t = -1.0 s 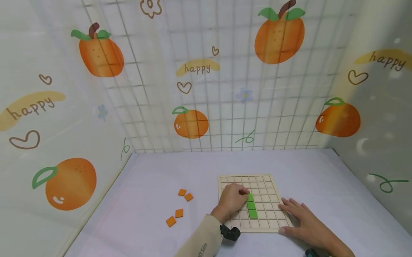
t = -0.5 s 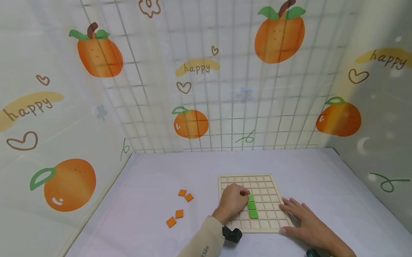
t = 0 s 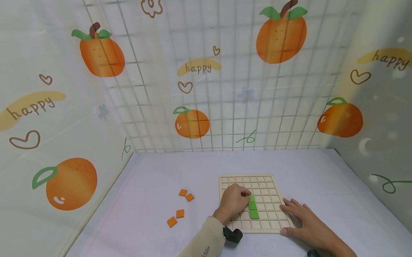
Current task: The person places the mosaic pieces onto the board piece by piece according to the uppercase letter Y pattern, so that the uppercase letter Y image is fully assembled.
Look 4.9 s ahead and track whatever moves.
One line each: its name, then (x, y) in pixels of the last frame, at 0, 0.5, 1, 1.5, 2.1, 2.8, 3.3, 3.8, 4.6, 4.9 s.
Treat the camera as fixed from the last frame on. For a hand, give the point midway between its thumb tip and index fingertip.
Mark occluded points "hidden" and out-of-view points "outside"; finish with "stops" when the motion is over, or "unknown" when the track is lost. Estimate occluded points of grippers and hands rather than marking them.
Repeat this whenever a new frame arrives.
orange square mosaic tile: (172, 222) (172, 222) (172, 222) (172, 222) (172, 222) (172, 222) (172, 222) (172, 222) (181, 206) (183, 206)
left hand: (249, 195) (244, 191) (222, 188) (187, 186) (174, 199) (171, 213) (172, 217) (171, 220) (181, 205) (184, 205)

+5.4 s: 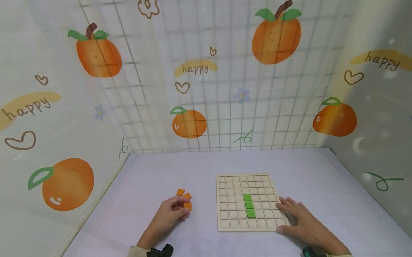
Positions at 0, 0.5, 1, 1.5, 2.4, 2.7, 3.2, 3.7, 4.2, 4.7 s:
orange square mosaic tile: (187, 206) (191, 204) (210, 197) (220, 192) (236, 189) (238, 190) stops
left hand: (188, 205) (192, 203) (209, 197) (219, 191) (233, 187) stops

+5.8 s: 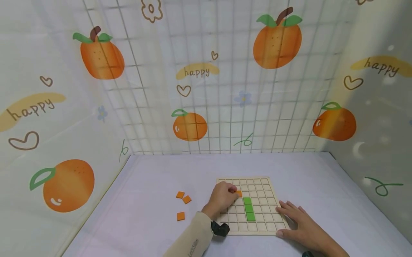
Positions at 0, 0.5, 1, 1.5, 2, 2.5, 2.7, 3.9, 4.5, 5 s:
orange square mosaic tile: (181, 216) (181, 216) (181, 216) (181, 216) (181, 216) (181, 216) (181, 216) (183, 203) (188, 202) (204, 193)
left hand: (236, 193) (224, 189) (194, 193) (177, 196) (180, 211) (180, 214) (180, 214) (182, 200) (187, 199) (202, 192)

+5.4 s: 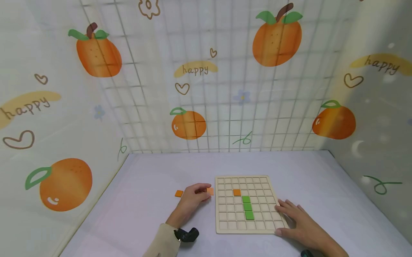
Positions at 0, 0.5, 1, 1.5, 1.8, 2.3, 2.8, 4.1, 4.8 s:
orange square mosaic tile: (210, 191) (216, 187) (222, 187) (227, 186) stops
left hand: (209, 190) (214, 185) (221, 186) (224, 185) (226, 184) (227, 184) (226, 184) (200, 185) (174, 184)

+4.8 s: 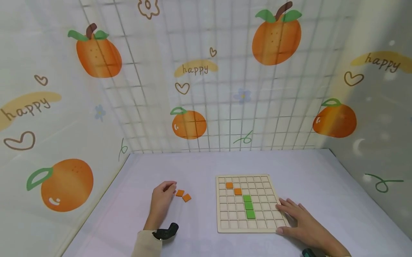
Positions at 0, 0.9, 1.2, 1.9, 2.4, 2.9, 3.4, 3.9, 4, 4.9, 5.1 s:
orange square mosaic tile: (180, 193) (180, 192) (179, 191) (180, 188) (187, 188) (200, 187) (212, 189) (217, 188) (220, 189) (236, 189) (239, 190)
left hand: (175, 184) (179, 192) (178, 191) (180, 186) (187, 184) (199, 184) (212, 185) (217, 185) (219, 185) (234, 187) (237, 187)

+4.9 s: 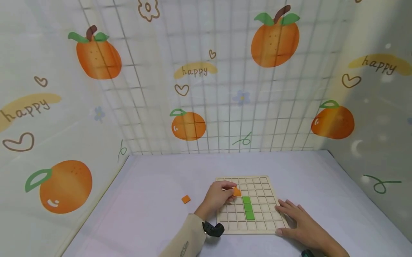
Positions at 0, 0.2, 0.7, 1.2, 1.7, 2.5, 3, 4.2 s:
orange square mosaic tile: (236, 191) (239, 191) (243, 191) (249, 191) (251, 190) stops
left hand: (234, 188) (236, 188) (241, 188) (248, 188) (249, 187) (252, 188) (252, 189) (242, 189)

